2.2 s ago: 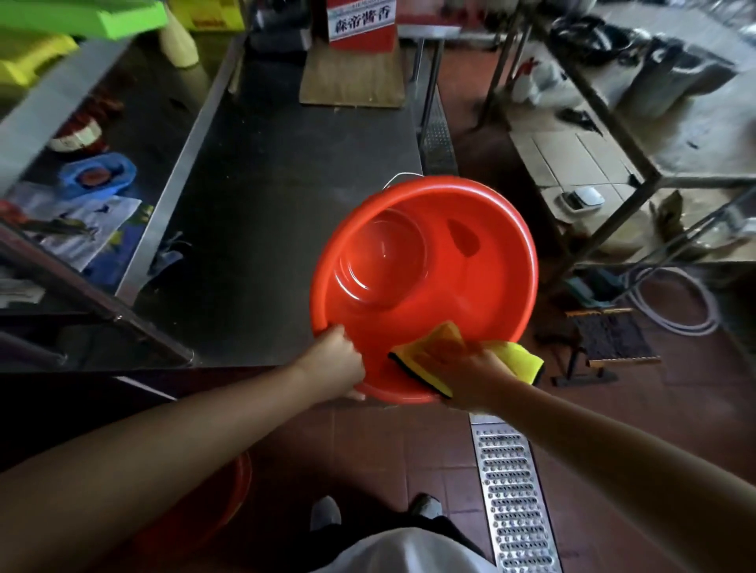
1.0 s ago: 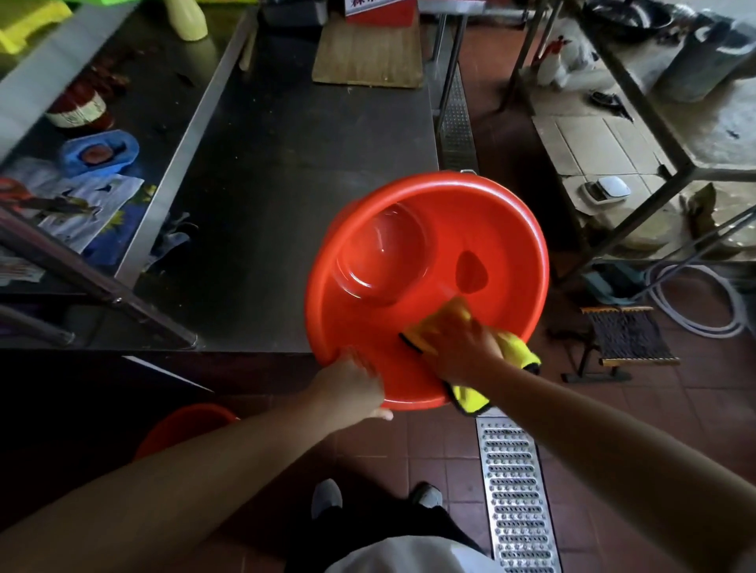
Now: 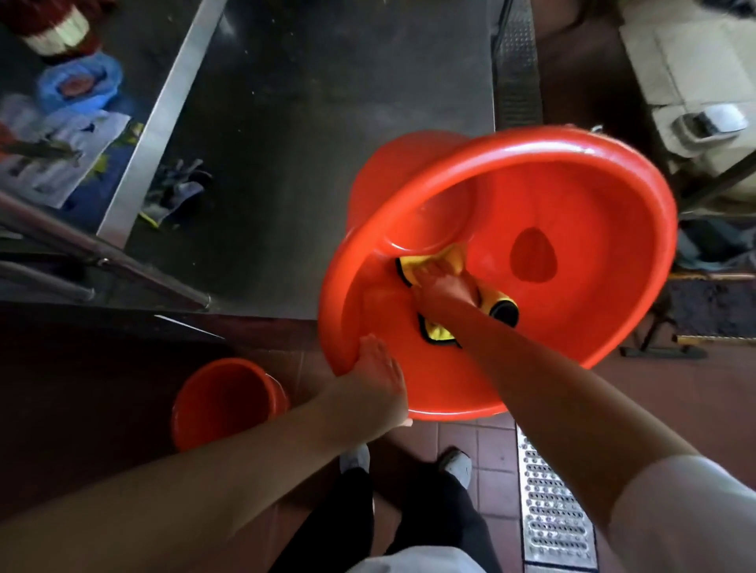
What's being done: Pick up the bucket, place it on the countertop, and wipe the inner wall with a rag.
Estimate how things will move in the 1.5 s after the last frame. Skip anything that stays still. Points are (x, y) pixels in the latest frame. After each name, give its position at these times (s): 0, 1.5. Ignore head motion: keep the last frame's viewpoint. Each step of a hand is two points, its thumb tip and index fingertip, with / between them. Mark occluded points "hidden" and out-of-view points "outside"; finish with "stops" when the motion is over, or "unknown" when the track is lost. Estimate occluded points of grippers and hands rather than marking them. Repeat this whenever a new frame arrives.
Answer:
yellow rag with black edge: (451, 295) (468, 346)
right hand: (415, 290)/(418, 275) (425, 342)/(421, 311)

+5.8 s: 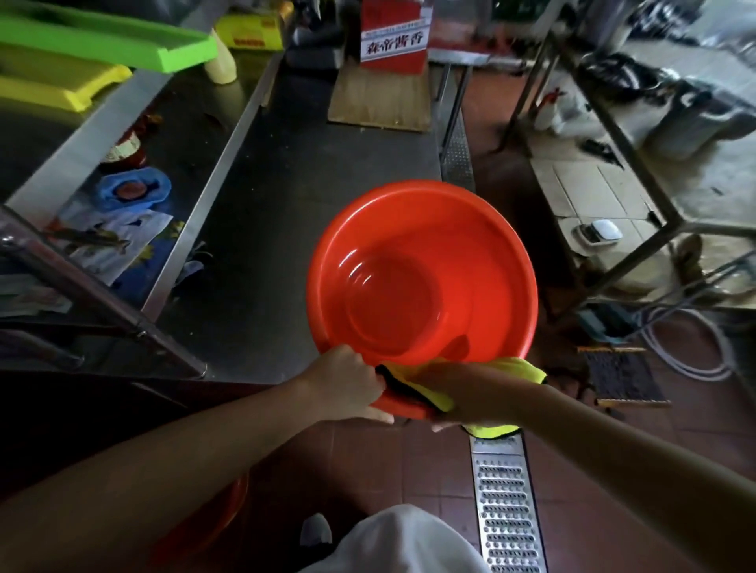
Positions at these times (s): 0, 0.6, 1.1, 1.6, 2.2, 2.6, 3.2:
red plastic bucket: (422, 298) (394, 286) stops
yellow rag with black edge: (478, 388) (388, 313) (386, 318) (389, 326) (390, 323) (385, 320) (376, 314)
left hand: (383, 420)/(349, 389) (380, 367)/(371, 337) (345, 312)/(349, 284) (346, 263)/(351, 233) (330, 229)/(318, 195) unknown
right hand: (431, 432)/(398, 371) (384, 293)/(386, 277) (398, 289)/(399, 283) (387, 298)/(387, 292) (369, 324)/(369, 299) unknown

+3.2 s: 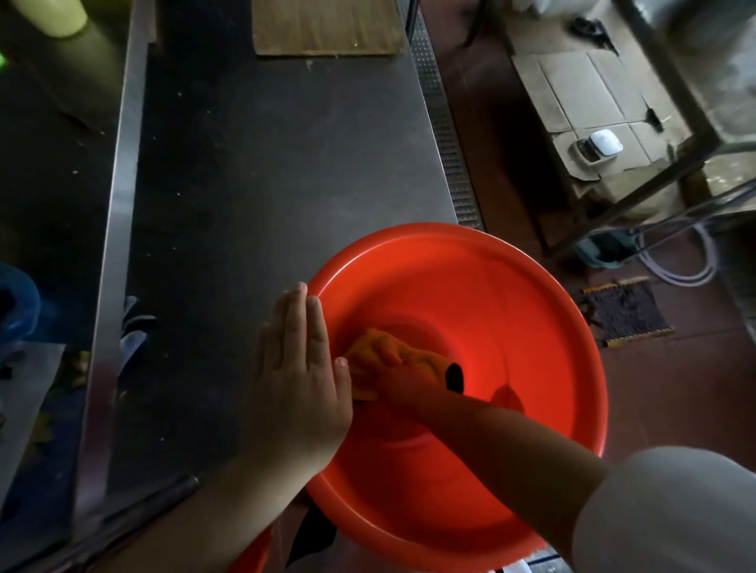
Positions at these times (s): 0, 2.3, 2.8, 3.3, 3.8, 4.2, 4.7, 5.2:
red plastic bucket: (449, 396) (449, 396) (449, 396) (449, 396) (449, 396) (455, 404) (469, 416) (473, 419)
yellow rag with black edge: (399, 366) hidden (423, 374) (385, 427) (424, 361) (488, 323) (705, 355) (669, 427)
left hand: (338, 356)/(306, 299) (337, 351)/(313, 295) (334, 350)/(313, 296) (337, 349)/(316, 293) (354, 350)/(342, 297) (440, 453)/(473, 461) (579, 551)/(577, 510) (544, 456)/(531, 425)

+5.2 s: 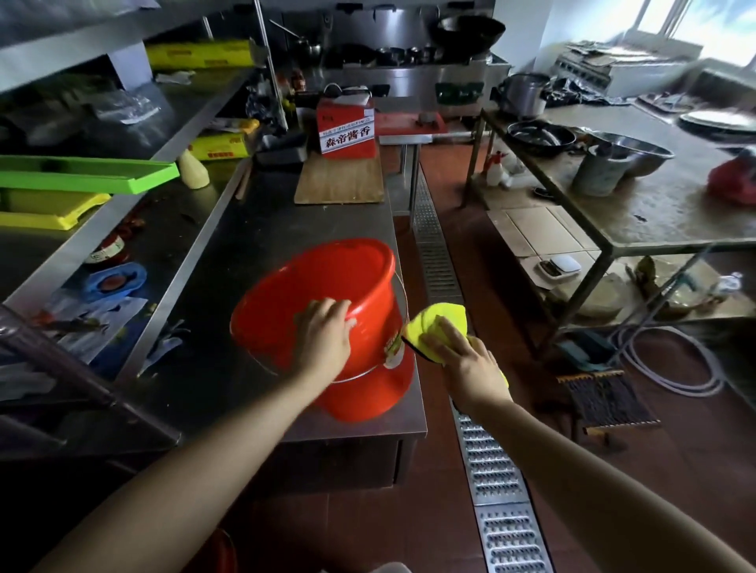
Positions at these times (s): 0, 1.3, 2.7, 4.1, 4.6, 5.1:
red plastic bucket: (333, 328) (344, 347) (333, 360) (332, 359) (328, 360) (325, 358)
yellow rag with black edge: (446, 340) (416, 343) (324, 344) (346, 348) (375, 338) (365, 365)
left hand: (347, 321)/(344, 308) (293, 315)/(287, 291) (258, 317)/(268, 297) (286, 294)/(294, 274) stops
right hand: (447, 367)/(424, 337) (418, 373)/(391, 348) (295, 367)/(280, 333) (307, 363)/(304, 326) (346, 325)/(354, 300) (347, 388)/(328, 354)

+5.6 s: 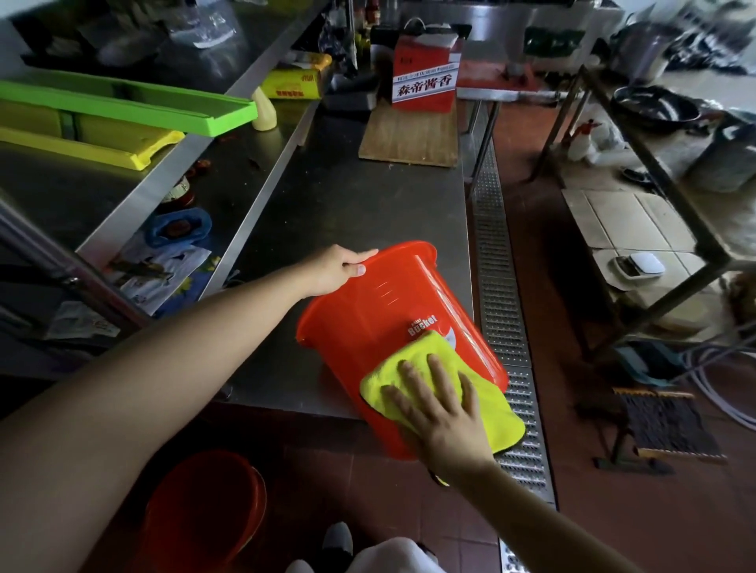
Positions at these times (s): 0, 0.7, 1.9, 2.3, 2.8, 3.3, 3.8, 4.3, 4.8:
red plastic bucket: (399, 343) (387, 347) (382, 357) (371, 358) (371, 361) (357, 364) (358, 373) (380, 373) (391, 352)
yellow rag with black edge: (439, 396) (427, 390) (405, 330) (446, 383) (396, 331) (437, 385) (415, 412) (402, 364) (397, 346)
left hand: (365, 268)/(376, 246) (353, 273)/(365, 254) (324, 290)/(337, 269) (313, 298)/(326, 275) (288, 315)/(299, 298) (281, 326)/(289, 296) (361, 261)/(351, 265) (359, 268)/(361, 264) (361, 261)/(357, 255)
right hand: (404, 428)/(392, 385) (390, 416)/(382, 375) (365, 328)/(365, 294) (411, 390)/(411, 352) (352, 327)/(353, 291) (405, 398)/(399, 360) (384, 439)/(371, 393) (362, 375)/(358, 331) (355, 360)/(350, 319)

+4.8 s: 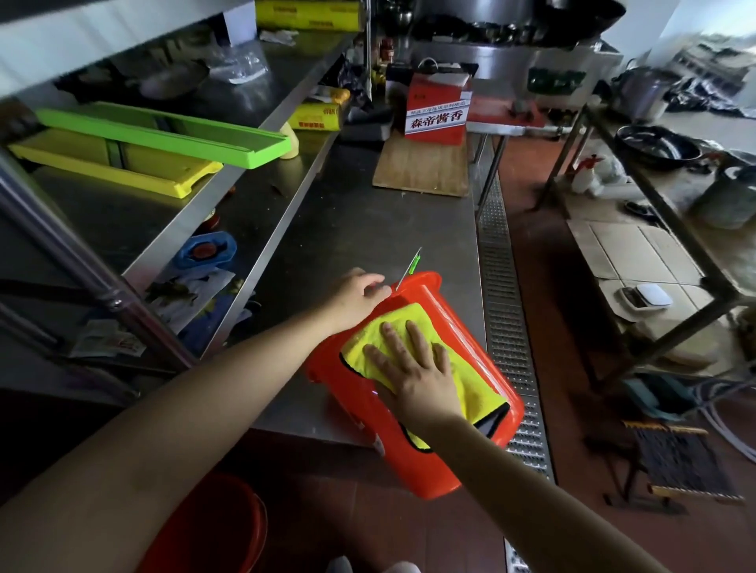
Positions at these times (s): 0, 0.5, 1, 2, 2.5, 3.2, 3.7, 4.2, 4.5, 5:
yellow rag with black edge: (419, 375) (413, 367) (412, 383) (414, 393) (460, 357) (477, 368) (451, 395) (459, 426) (480, 421) (399, 371)
left hand: (386, 289)/(381, 283) (384, 300)/(355, 306) (387, 299)/(355, 303) (390, 302)/(372, 297) (384, 301)/(370, 297) (386, 298)/(373, 296) (383, 301)/(370, 300) (384, 297)/(371, 299) (387, 295)/(374, 297) (384, 297)/(368, 298)
right hand: (377, 387)/(373, 345) (368, 383)/(361, 345) (367, 407)/(356, 364) (375, 420)/(359, 381) (425, 337)/(429, 309) (450, 347)/(451, 318) (420, 407)/(417, 365) (434, 454)/(424, 412) (451, 439)/(449, 398) (356, 384)/(348, 346)

